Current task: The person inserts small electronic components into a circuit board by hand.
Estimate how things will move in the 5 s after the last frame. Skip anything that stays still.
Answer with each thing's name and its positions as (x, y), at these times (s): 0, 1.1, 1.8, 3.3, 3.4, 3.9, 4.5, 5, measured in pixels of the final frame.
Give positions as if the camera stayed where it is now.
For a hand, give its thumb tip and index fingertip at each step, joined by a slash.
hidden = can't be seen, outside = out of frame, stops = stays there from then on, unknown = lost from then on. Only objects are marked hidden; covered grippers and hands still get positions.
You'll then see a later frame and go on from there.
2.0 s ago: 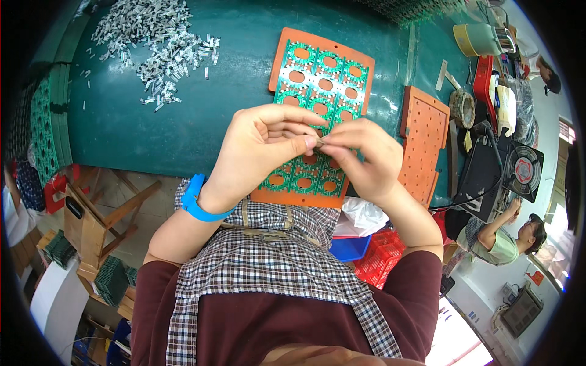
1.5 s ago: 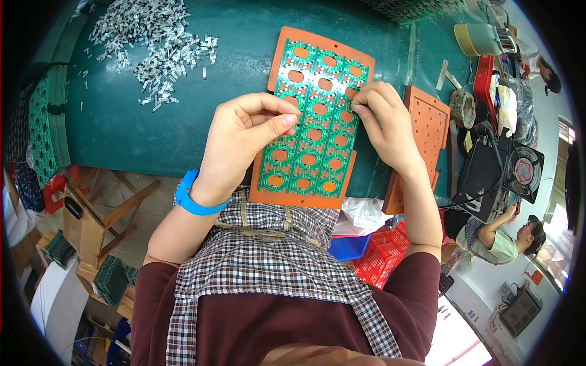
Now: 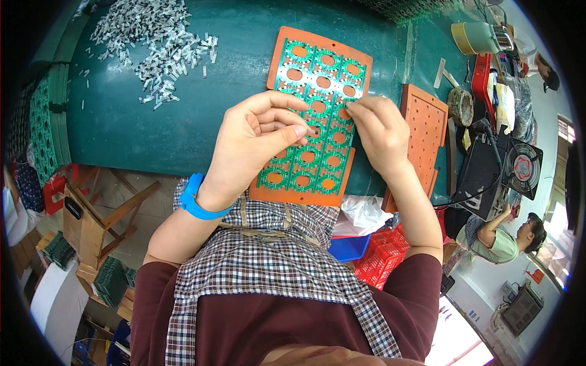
left hand: (302, 126)/(303, 106) (308, 151)/(314, 127) (312, 159)/(318, 122) (226, 98)/(237, 79) (243, 111)/(254, 97) (265, 129)/(270, 114) (323, 182)/(333, 150) (319, 182)/(326, 152)
right hand: (352, 116)/(354, 104) (350, 129)/(351, 123) (345, 147)/(346, 127) (350, 151)/(350, 143) (352, 151)/(352, 144) (346, 143)/(346, 136) (326, 182)/(335, 178) (325, 189)/(328, 177)

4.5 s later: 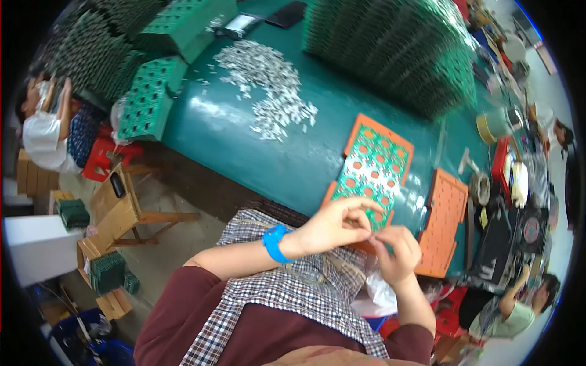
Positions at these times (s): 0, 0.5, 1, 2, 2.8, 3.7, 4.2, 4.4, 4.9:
green circuit board on orange jig: (371, 178) (371, 178) (371, 178) (371, 178) (369, 200) (365, 193) stops
left hand: (368, 233)/(378, 209) (366, 232)/(374, 209) (264, 124)/(257, 119) (353, 111)/(352, 108) (321, 180)/(325, 177) (326, 156)/(329, 132) (294, 124)/(291, 122) (300, 131)/(300, 125) (331, 157)/(336, 142)
right hand: (368, 236)/(377, 231) (368, 240)/(372, 230) (377, 227)/(380, 224) (358, 260)/(366, 257) (387, 134)/(381, 137) (372, 159)/(375, 154) (380, 142)/(381, 141) (378, 143)/(378, 142) (346, 172)/(349, 151)

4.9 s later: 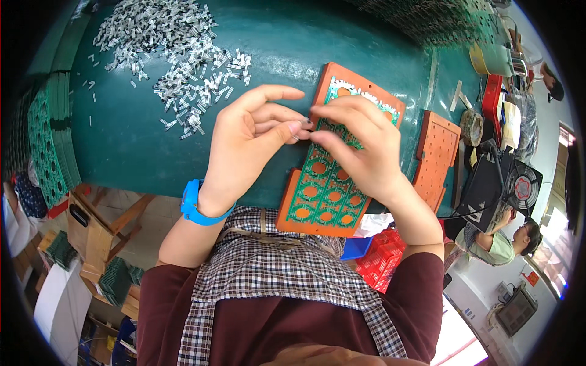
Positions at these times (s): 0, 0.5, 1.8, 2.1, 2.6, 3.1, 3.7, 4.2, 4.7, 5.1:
left hand: (296, 121)/(299, 97) (257, 98)/(262, 91) (321, 160)/(330, 136) (221, 93)/(212, 75) (267, 117)/(264, 105) (313, 152)/(318, 136) (201, 87)/(194, 83) (300, 153)/(300, 151) (299, 160)/(299, 158) (297, 160)/(303, 151)
right hand: (318, 136)/(320, 110) (351, 110)/(353, 105) (326, 172)/(330, 160) (340, 138)/(345, 133) (337, 135)/(345, 131) (325, 173)/(326, 162) (334, 158)/(338, 154) (334, 161)/(337, 158) (332, 161)/(333, 152) (333, 171)/(336, 166)

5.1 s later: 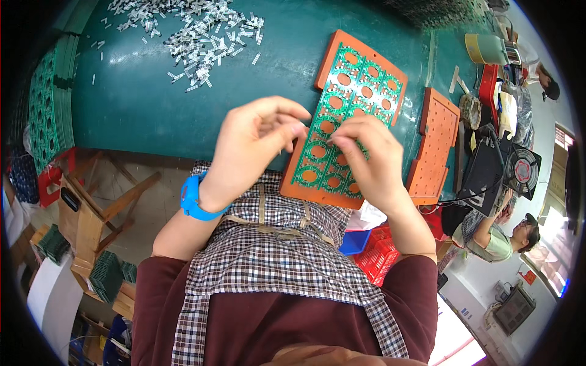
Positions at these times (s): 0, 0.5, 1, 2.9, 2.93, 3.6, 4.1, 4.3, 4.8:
bunch of small electronic components: hidden hidden hidden hidden hidden hidden (215, 52) (265, 78) (337, 135)
left hand: (299, 125)/(304, 117) (291, 120)/(296, 110) (316, 155)/(326, 129) (271, 55)/(272, 49) (279, 66)/(282, 61) (260, 74)/(255, 41) (216, 50)/(211, 44) (260, 72)/(262, 60) (336, 138)/(347, 109)
right hand: (335, 141)/(339, 134) (330, 146)/(333, 139) (325, 166)/(332, 150) (340, 169)/(344, 166) (340, 170)/(344, 167) (357, 152)/(364, 145) (349, 150)/(355, 145) (349, 151)/(353, 147) (336, 143)/(347, 121)

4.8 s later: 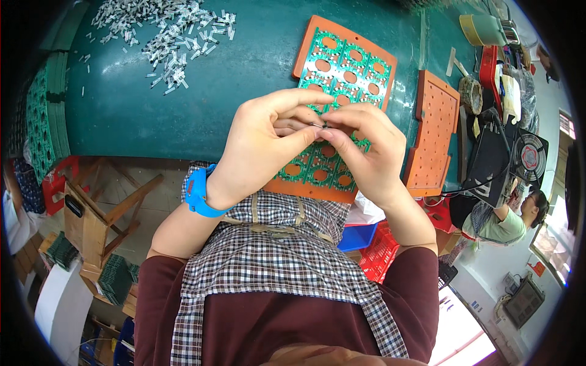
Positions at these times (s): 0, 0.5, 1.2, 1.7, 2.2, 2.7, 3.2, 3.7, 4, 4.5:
bunch of small electronic components: (320, 128) (258, 75) (288, 104) (292, 106) (308, 114) (306, 110) (301, 101) (308, 103) (329, 125) (295, 84)
left hand: (318, 131)/(329, 99) (263, 79)/(269, 65) (283, 97)/(290, 90) (288, 102)/(295, 95) (303, 113)/(308, 99) (301, 108)/(305, 99) (297, 98)/(302, 98) (307, 102)/(311, 91) (325, 124)/(328, 100) (292, 85)/(301, 70)
right hand: (320, 137)/(329, 112) (353, 118)/(356, 110) (343, 118)/(351, 112) (342, 118)/(352, 112) (336, 131)/(344, 117) (358, 99)/(359, 96) (354, 98)/(357, 94) (348, 108)/(354, 101) (323, 141)/(331, 122) (357, 76)/(361, 73)

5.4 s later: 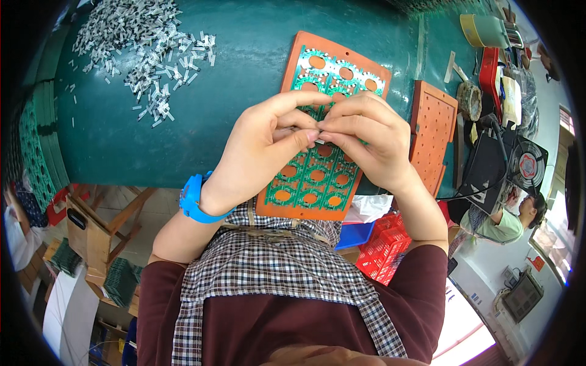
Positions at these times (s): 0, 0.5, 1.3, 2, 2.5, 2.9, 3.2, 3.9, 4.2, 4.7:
small black-tipped electronic component: hidden hidden (294, 101) (297, 96) (313, 105) (324, 111) (341, 135) (360, 106) (366, 97) hidden
left hand: (316, 135)/(324, 98) (259, 93)/(287, 86) (285, 97)/(289, 77) (304, 92)/(314, 67) (308, 110)/(308, 87) (315, 115)/(317, 86) (334, 133)/(338, 96) (194, 62)/(189, 59) (197, 60)/(195, 54) (331, 140)/(333, 107)
right hand: (327, 138)/(328, 116) (364, 64)/(366, 62) (355, 70)/(362, 66) (384, 75)/(382, 69) (378, 76)/(375, 73) (377, 83)/(375, 73) (345, 138)/(349, 125) unknown

